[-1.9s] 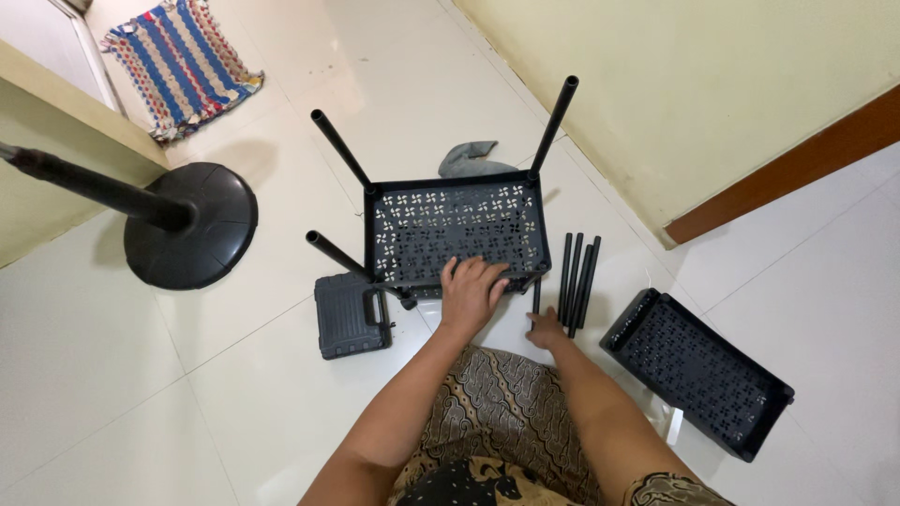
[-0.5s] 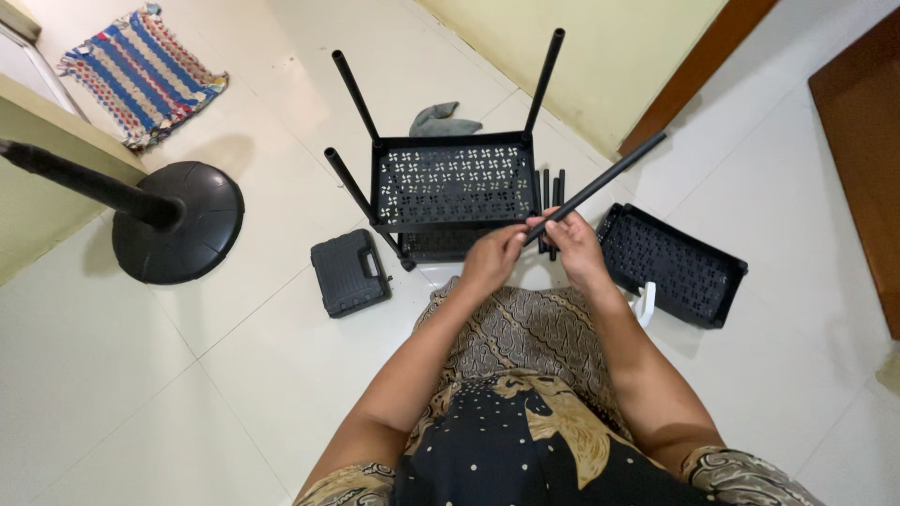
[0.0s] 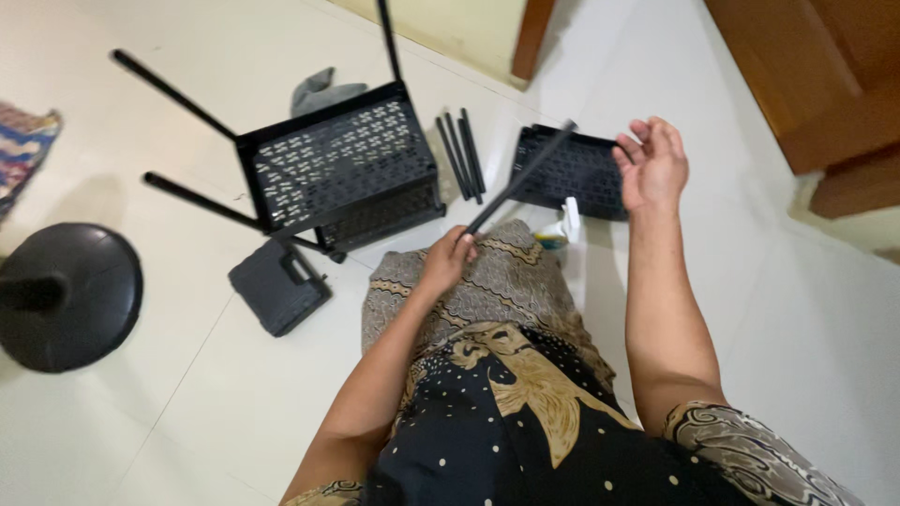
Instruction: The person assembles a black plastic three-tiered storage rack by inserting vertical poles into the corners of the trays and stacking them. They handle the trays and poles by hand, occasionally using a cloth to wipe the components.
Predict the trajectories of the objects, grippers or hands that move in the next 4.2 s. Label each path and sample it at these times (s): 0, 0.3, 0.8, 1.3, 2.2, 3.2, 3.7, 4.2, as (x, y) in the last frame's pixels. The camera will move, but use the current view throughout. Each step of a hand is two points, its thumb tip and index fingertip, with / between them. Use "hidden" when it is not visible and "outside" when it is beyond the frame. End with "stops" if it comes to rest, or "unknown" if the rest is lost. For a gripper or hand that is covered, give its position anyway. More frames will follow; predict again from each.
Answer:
black plastic storage rack: (340, 169) (340, 169) (336, 172) (278, 163) (266, 147) (305, 176) (322, 217) (322, 217)
black plastic pole: (517, 180) (506, 167) (308, 156) (265, 102) (272, 98) (329, 107) (383, 120) (493, 194)
grey cloth: (323, 93) (323, 93) (323, 93) (323, 93) (320, 106) (433, 153) (411, 188) (496, 136)
left hand: (470, 236)/(476, 238) (469, 225)/(480, 223) (320, 229)/(315, 218) (277, 162)/(274, 170) (277, 158)/(276, 165) (336, 179)/(327, 183) (419, 229)/(407, 211) (473, 254)/(477, 271)
right hand: (656, 126)/(647, 125) (622, 183)/(608, 190) (415, 159)/(427, 127) (380, 125)/(375, 129) (344, 123)/(345, 122) (468, 140)/(447, 131) (401, 217)/(422, 164) (521, 103)/(516, 98)

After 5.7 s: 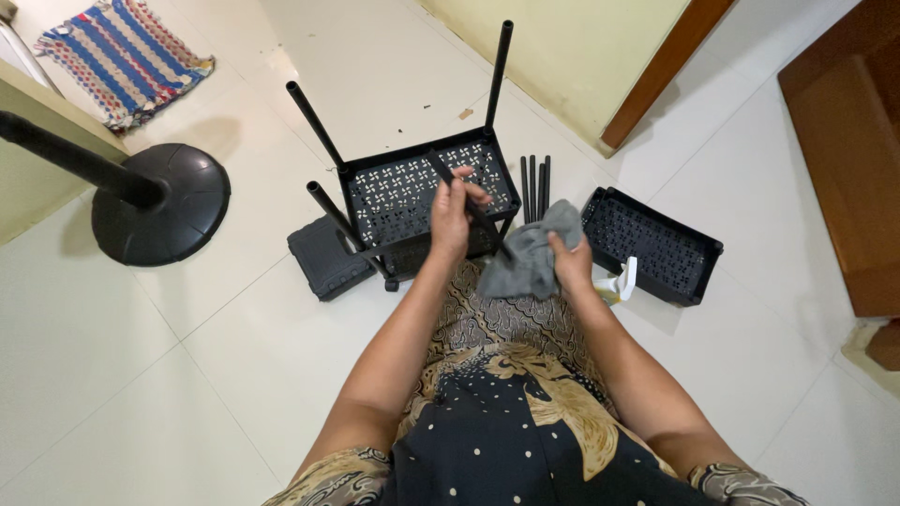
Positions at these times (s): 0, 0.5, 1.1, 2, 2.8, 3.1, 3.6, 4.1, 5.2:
black plastic pole: (471, 208) (485, 196) (527, 134) (536, 160) (526, 165) (518, 160) (512, 161) stops
grey cloth: (534, 256) (502, 270) (509, 262) (509, 262) (509, 262) (509, 262) (531, 255) (501, 261) (501, 261)
black perforated tray: (651, 246) (651, 246) (651, 246) (651, 246) (651, 246) (651, 246) (651, 246) (641, 253) (718, 265)
left hand: (457, 180)/(475, 175) (474, 170)/(483, 152) (531, 167)/(536, 140) (526, 187)/(528, 172) (513, 205)/(514, 181) (506, 201)/(503, 175) (542, 239)/(544, 228) (561, 247)/(568, 240) (574, 246)/(574, 248)
right hand: (550, 234)/(560, 227) (521, 247)/(518, 225) (524, 191)/(527, 172) (519, 203)/(523, 191) (532, 224)/(533, 199) (619, 207)/(618, 196) (667, 256)/(661, 254) (653, 278)/(642, 275) (702, 305)/(696, 299)

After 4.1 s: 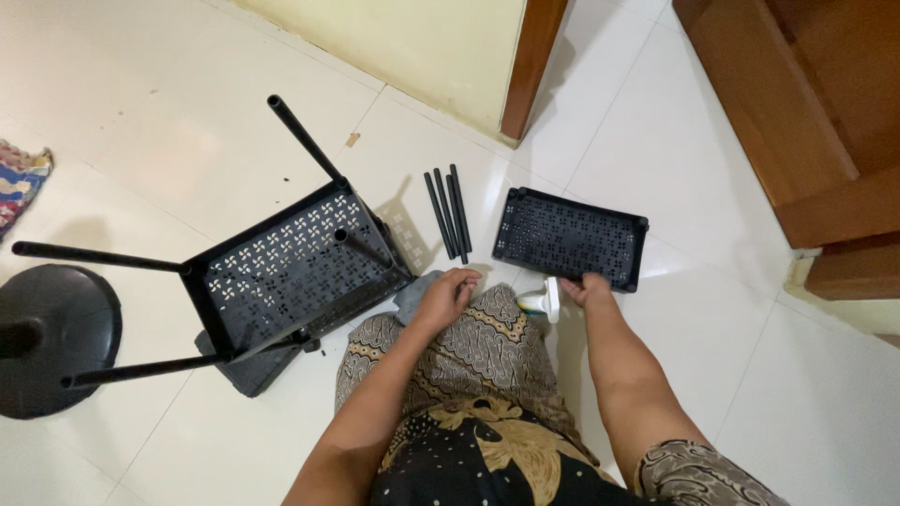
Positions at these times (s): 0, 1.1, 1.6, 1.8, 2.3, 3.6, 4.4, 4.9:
black perforated tray: (571, 239) (639, 248) (633, 270) (586, 275) (443, 361) stops
black perforated tray: hidden (539, 232) (490, 197) (485, 204) (496, 191) (122, 241) (110, 212) (74, 227)
left hand: (469, 287)/(476, 277) (496, 261)/(499, 261) (461, 238)/(473, 235) (446, 261)/(458, 252) (420, 299)/(431, 292) (7, 385)/outside (33, 362)/outside (17, 417)/outside
right hand: (585, 269)/(575, 266) (636, 288)/(630, 280) (629, 292)/(623, 287) (597, 278)/(586, 273) (625, 220)/(598, 202) (323, 199)/(311, 159) (319, 197)/(304, 143) (322, 245)/(300, 167)

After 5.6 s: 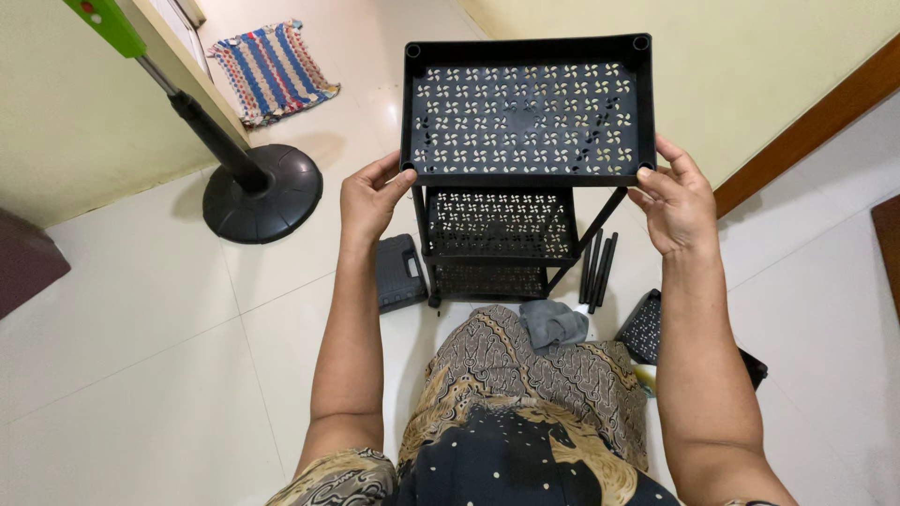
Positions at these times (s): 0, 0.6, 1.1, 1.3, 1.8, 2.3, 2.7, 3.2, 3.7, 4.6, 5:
black plastic storage rack: (498, 232) (498, 232) (498, 232) (498, 232) (498, 232) (498, 232) (498, 232) (498, 232) (499, 236) (511, 210) (495, 204)
black plastic pole: (599, 221) (599, 221) (599, 221) (599, 221) (599, 221) (599, 221) (599, 221) (599, 221) (599, 221) (585, 230) (573, 213)
black perforated tray: (527, 112) (524, 122) (525, 127) (524, 124) (522, 127) (522, 128) (519, 130) (518, 132) (520, 135) (539, 111) (520, 101)
left hand: (412, 173)/(402, 151) (415, 174)/(406, 155) (417, 168)/(408, 159) (414, 171)/(406, 160) (409, 172)/(398, 157) (407, 175)/(414, 163) (406, 177)/(413, 165) (404, 175)/(413, 164) (405, 174)/(413, 165) (416, 105)/(402, 102) (607, 240)/(547, 183)
right hand: (643, 172)/(651, 138) (640, 177)/(646, 147) (642, 172)/(646, 147) (640, 174)/(646, 147) (636, 177)/(644, 147) (639, 181)/(644, 153) (635, 175)/(641, 151) (636, 181)/(644, 158) (635, 185)/(642, 165) (616, 187)/(622, 161) (587, 174)/(597, 152)

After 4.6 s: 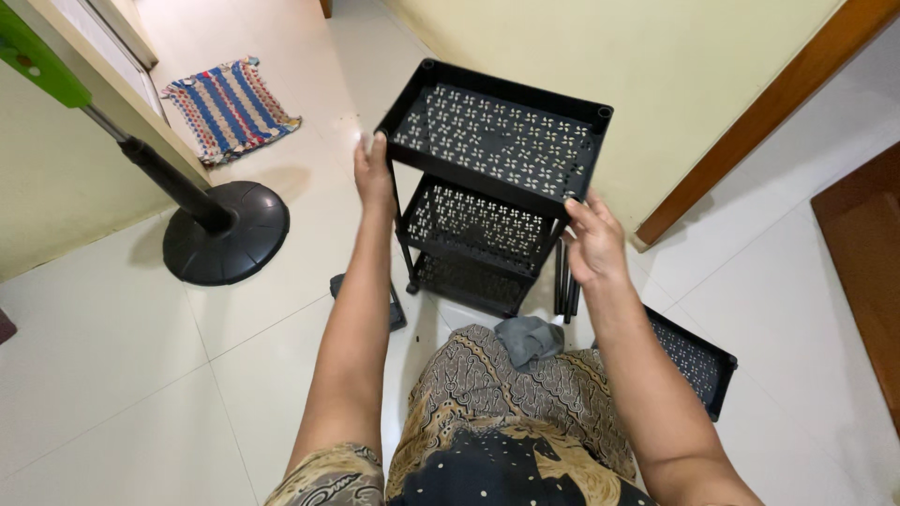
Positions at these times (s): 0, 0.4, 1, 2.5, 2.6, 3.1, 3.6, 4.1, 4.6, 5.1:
black plastic storage rack: (478, 232) (462, 227) (453, 220) (493, 220) (484, 228) (483, 244) (477, 246) stops
black plastic pole: (548, 246) (536, 231) (512, 241) (587, 178) (582, 194) (569, 238) (564, 243) stops
black perforated tray: (495, 138) (476, 130) (466, 128) (506, 128) (499, 135) (487, 148) stops
left hand: (378, 137)/(364, 134) (568, 255)/(508, 205) (512, 260)/(509, 236) (443, 226)/(418, 185) (423, 227)/(399, 182) (494, 221)/(496, 195) (566, 192)/(570, 180) (564, 202)/(568, 192) (479, 182)/(476, 156) (367, 164)/(397, 169)
right hand: (572, 205)/(575, 180) (545, 194)/(552, 173) (575, 179)/(595, 140) (610, 178)/(633, 148) (599, 181)/(620, 146) (583, 202)/(597, 187) (579, 215)/(588, 204) (577, 220)/(597, 199) (601, 184)/(590, 172) (599, 185)/(589, 173)

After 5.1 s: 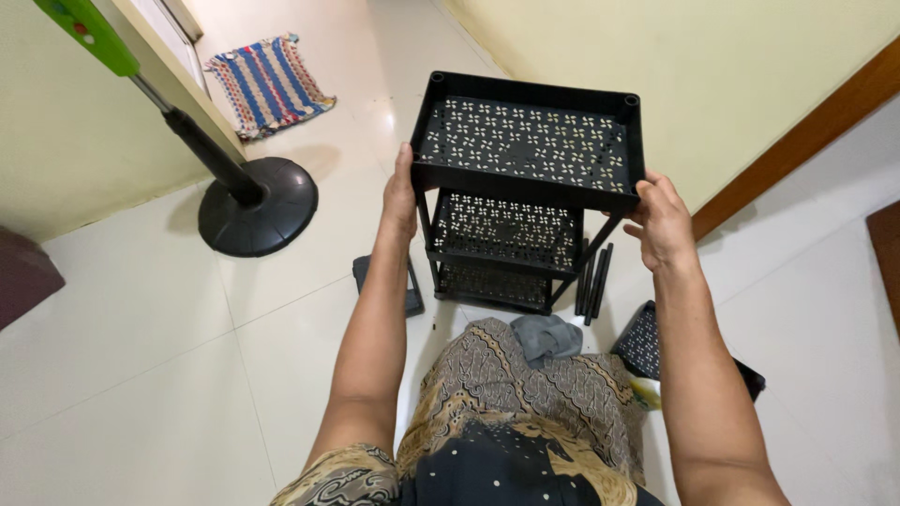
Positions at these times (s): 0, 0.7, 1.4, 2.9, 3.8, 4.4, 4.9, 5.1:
left hand: (404, 149)/(432, 156) (402, 149)/(433, 163) (412, 184)/(438, 183) (421, 160)/(451, 180) (414, 159)/(445, 166) (623, 211)/(638, 184) (616, 217)/(634, 191) (616, 220)/(634, 193)
right hand: (643, 184)/(633, 171) (634, 173)/(659, 134) (435, 176)/(420, 161) (670, 183)/(654, 195) (631, 224)/(632, 211) (627, 225)/(627, 211) (643, 220)/(644, 197) (659, 194)/(627, 197)

